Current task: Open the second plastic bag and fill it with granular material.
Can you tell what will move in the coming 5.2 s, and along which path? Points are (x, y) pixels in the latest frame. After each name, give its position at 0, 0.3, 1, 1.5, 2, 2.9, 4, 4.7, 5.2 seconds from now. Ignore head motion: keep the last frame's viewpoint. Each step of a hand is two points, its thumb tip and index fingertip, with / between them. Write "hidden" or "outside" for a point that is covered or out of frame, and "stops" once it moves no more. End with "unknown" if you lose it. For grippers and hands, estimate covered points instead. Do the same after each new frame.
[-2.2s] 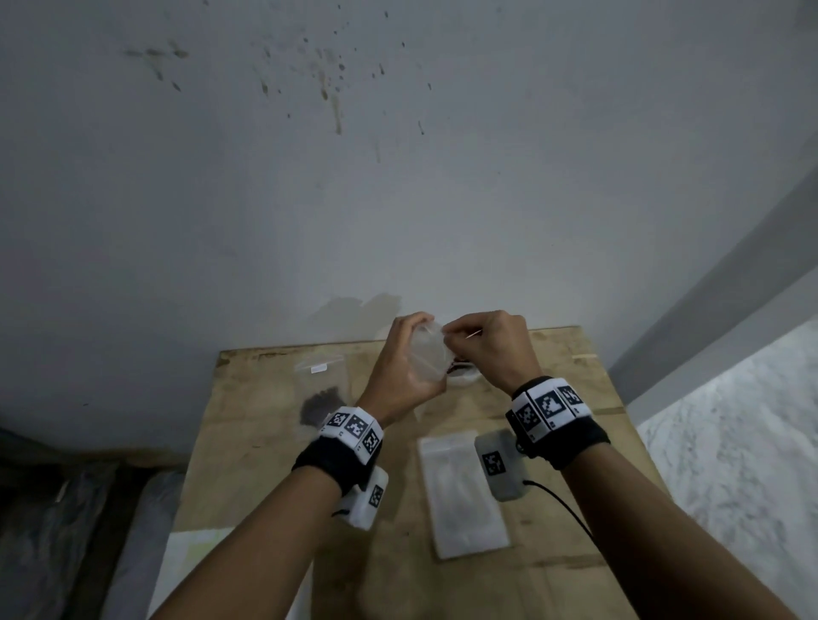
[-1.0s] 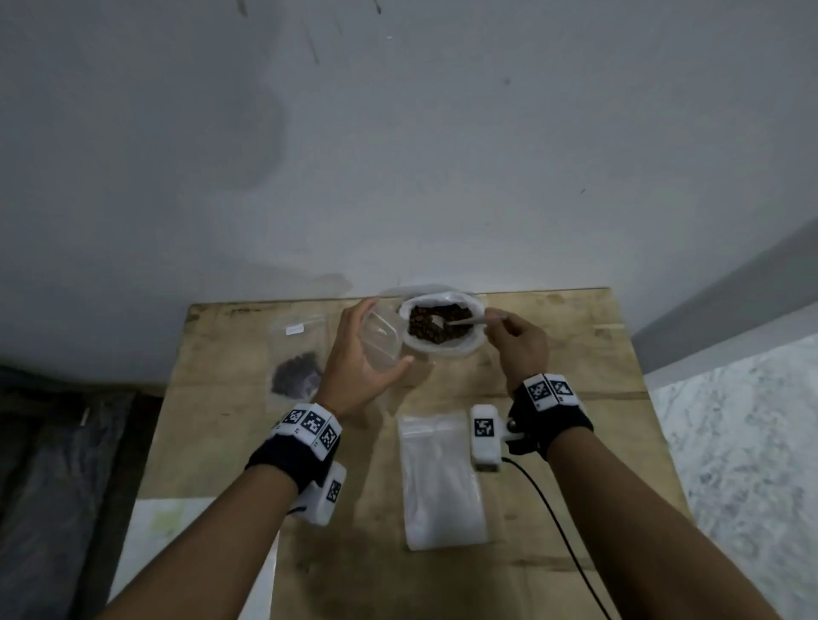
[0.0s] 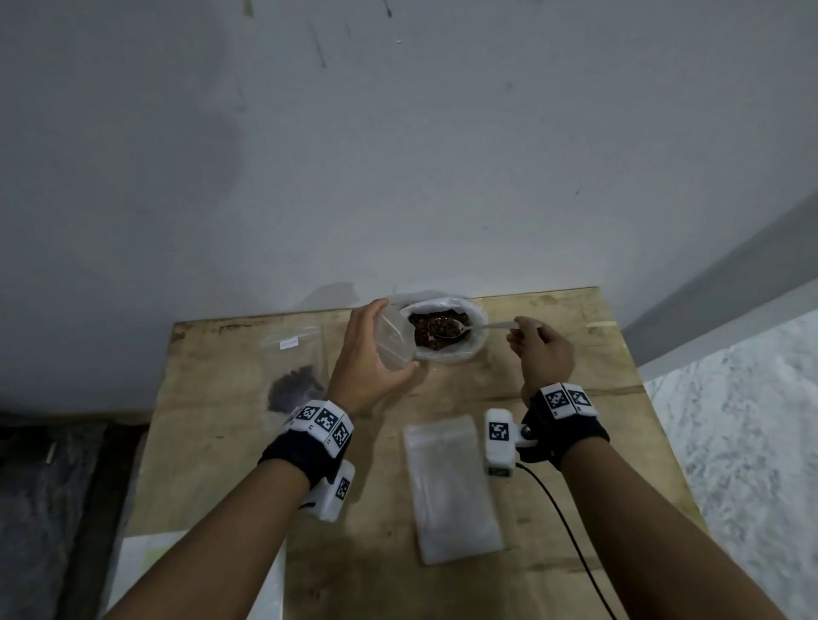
clear plastic zip bag: (394, 339) (403, 337) (391, 330) (366, 346) (381, 341) (392, 328) (376, 339) (393, 343) (386, 339)
metal spoon: (482, 327) (490, 311) (480, 297) (458, 330) (466, 338) (472, 299) (463, 337) (453, 315) (476, 317)
left hand: (419, 364)/(387, 303) (430, 358)/(394, 299) (419, 356)/(379, 294) (393, 362)/(354, 304) (405, 365)/(370, 306) (415, 352)/(378, 287) (405, 364)/(368, 302) (417, 359)/(381, 293) (415, 362)/(376, 299)
right hand: (525, 321)/(516, 321) (534, 303)/(524, 301) (530, 275)/(517, 274) (486, 332)/(482, 330) (509, 335)/(500, 334) (528, 278)/(512, 277) (504, 334)/(495, 330) (504, 285)/(490, 287) (529, 302)/(520, 301)

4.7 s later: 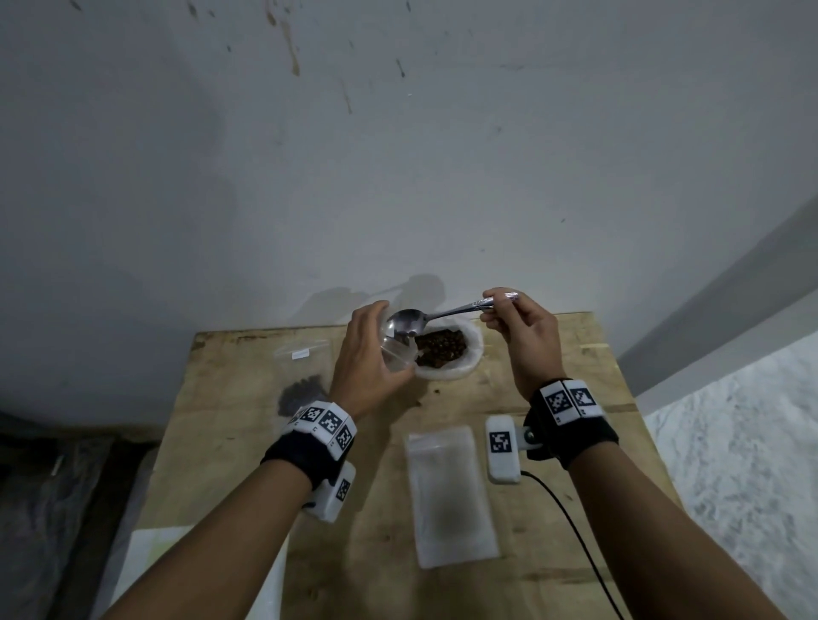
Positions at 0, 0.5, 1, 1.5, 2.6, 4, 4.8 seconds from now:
clear plastic zip bag: (397, 349) (391, 345) (380, 343) (394, 343) (455, 419) (420, 401) (424, 417)
metal spoon: (450, 312) (472, 322) (460, 351) stops
left hand: (419, 364)/(388, 303) (417, 367)/(383, 309) (406, 365)/(375, 307) (420, 368)/(389, 307) (424, 381)/(440, 362) (415, 347)/(410, 343) (382, 365)/(384, 363)
right hand: (498, 296)/(485, 298) (521, 316)/(513, 315) (494, 344)/(488, 348) (510, 339)/(519, 333) (488, 360)/(484, 359) (450, 335)/(451, 341) (468, 351)/(468, 359)

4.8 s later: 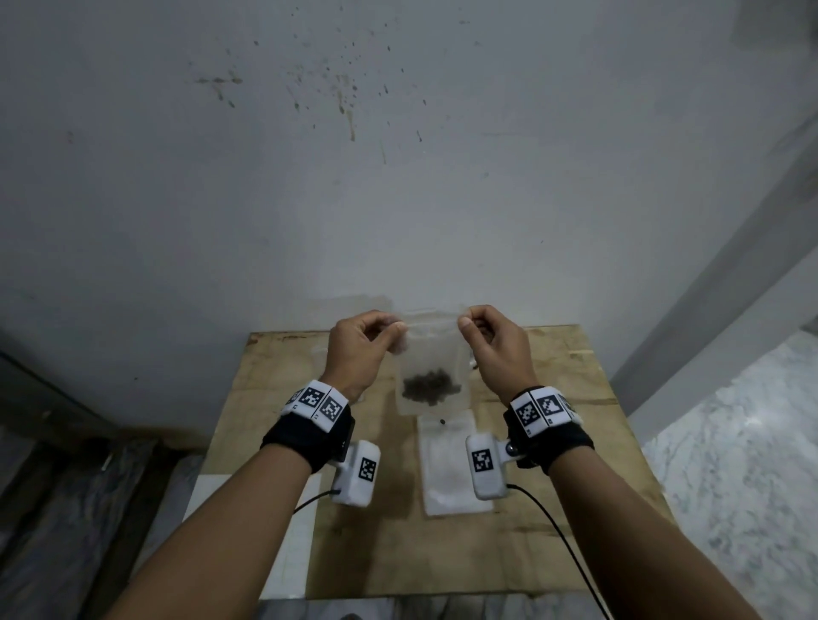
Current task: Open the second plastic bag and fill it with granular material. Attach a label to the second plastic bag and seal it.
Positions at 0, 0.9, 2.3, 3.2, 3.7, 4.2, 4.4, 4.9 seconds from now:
clear plastic zip bag: (431, 366) (189, 441) (156, 462) (297, 389) (310, 385) (308, 379) (309, 374) (289, 376)
small white label sticker: hidden hidden (251, 439) (301, 341) (316, 336) (312, 333) (313, 333) (305, 338)
left hand: (402, 327)/(403, 325) (162, 401)/(164, 403) (133, 428)/(132, 430) (267, 338)/(269, 339) (280, 332)/(283, 333) (276, 331)/(282, 329) (277, 329)/(282, 327) (281, 335)/(279, 329)
right hand: (462, 319)/(462, 324) (275, 425)/(274, 431) (252, 435)/(248, 440) (301, 336)/(305, 335) (318, 329)/(323, 330) (313, 328)/(340, 310) (309, 325)/(337, 333) (304, 331)/(319, 333)

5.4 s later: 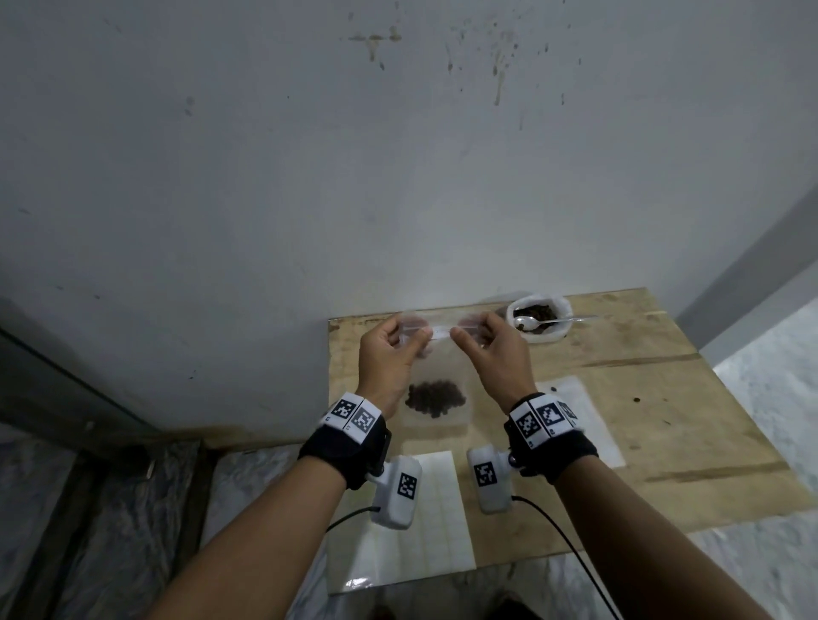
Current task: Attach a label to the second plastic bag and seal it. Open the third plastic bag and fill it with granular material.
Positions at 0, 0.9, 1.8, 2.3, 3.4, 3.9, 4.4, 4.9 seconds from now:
clear plastic zip bag: (437, 371) (433, 340) stops
clear plastic zip bag: hidden hidden (571, 424) (590, 375) (597, 328) (587, 310) (573, 300) (568, 297)
small white label sticker: (440, 332) (419, 317) (420, 324) stops
left hand: (428, 330)/(423, 323) (407, 344)/(410, 341) (407, 356)/(396, 347) (535, 328)/(540, 320) (599, 299)/(596, 297) (585, 289)/(585, 287) (569, 278)/(567, 272) (550, 281)/(554, 279)
right hand: (453, 328)/(462, 326) (532, 350)/(531, 353) (587, 384)/(590, 385) (620, 333)/(621, 330) (603, 276)/(600, 277) (601, 267)/(596, 270) (581, 277)/(579, 273) (591, 282)/(584, 280)

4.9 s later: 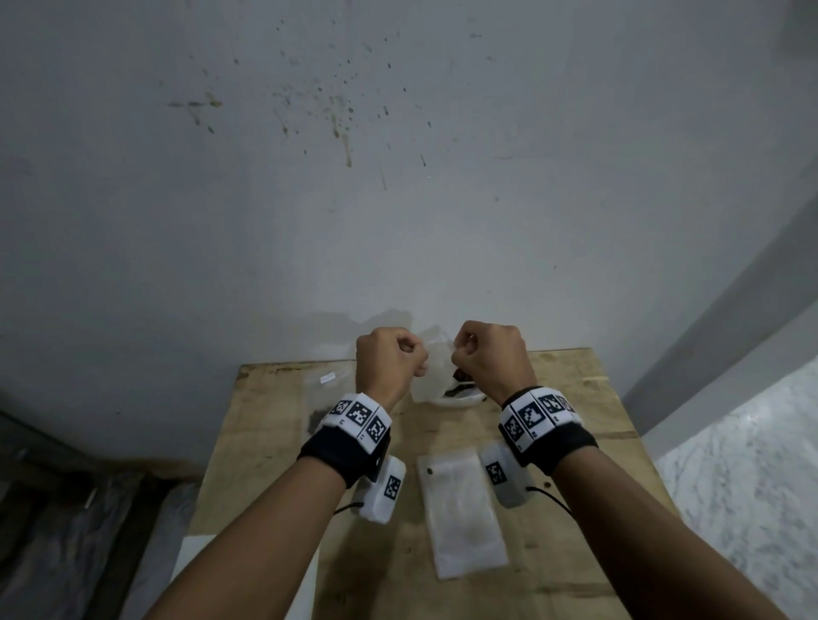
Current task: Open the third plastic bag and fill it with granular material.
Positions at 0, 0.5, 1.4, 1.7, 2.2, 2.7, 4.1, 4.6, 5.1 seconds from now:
clear plastic zip bag: (437, 371) (443, 377) (436, 385) (417, 382) (409, 381) (411, 383) (409, 380) (420, 370) (438, 370)
metal spoon: (467, 382) (467, 382) (467, 382) (467, 382) (467, 382) (467, 382) (474, 384) (492, 367) (480, 340)
left hand: (419, 352)/(424, 350) (423, 351)/(429, 344) (416, 361)/(421, 359) (424, 363)/(418, 326) (428, 413)/(405, 342) (433, 409)/(399, 348) (429, 396)/(399, 344) (442, 395)/(409, 338) (452, 388)/(422, 332)
right hand: (463, 355)/(457, 352) (457, 345)/(445, 344) (434, 354)/(434, 358) (441, 356)/(431, 360) (424, 367)/(418, 374) (498, 379)/(508, 369) (493, 377)/(486, 376) (521, 364)/(514, 360) (515, 328)/(504, 327)

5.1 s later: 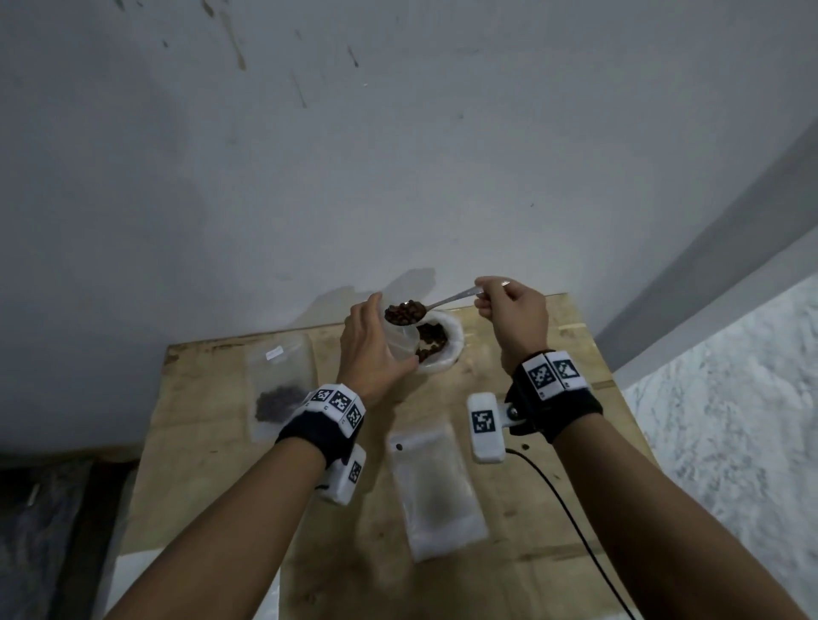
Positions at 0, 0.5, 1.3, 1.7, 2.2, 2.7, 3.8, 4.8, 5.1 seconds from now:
clear plastic zip bag: (401, 339) (382, 331) (359, 346) (368, 346) (381, 338) (379, 337) (361, 345) (377, 345) (372, 338)
metal spoon: (447, 300) (445, 291) (435, 349) (457, 343) (441, 302) (418, 287) (434, 348) (411, 290) (402, 291)
left hand: (418, 358)/(379, 294) (404, 356)/(361, 298) (386, 359)/(340, 306) (394, 363)/(351, 305) (403, 363)/(363, 301) (400, 352)/(356, 293) (387, 359)/(342, 303) (400, 348)/(354, 296) (397, 346)/(349, 293)
right hand: (488, 284)/(475, 284) (488, 279)/(478, 276) (450, 349)/(447, 347) (490, 340)/(483, 338) (485, 290)/(474, 286) (451, 270)/(443, 270) (455, 338)/(450, 343) (448, 266)/(438, 270) (431, 274)/(421, 275)

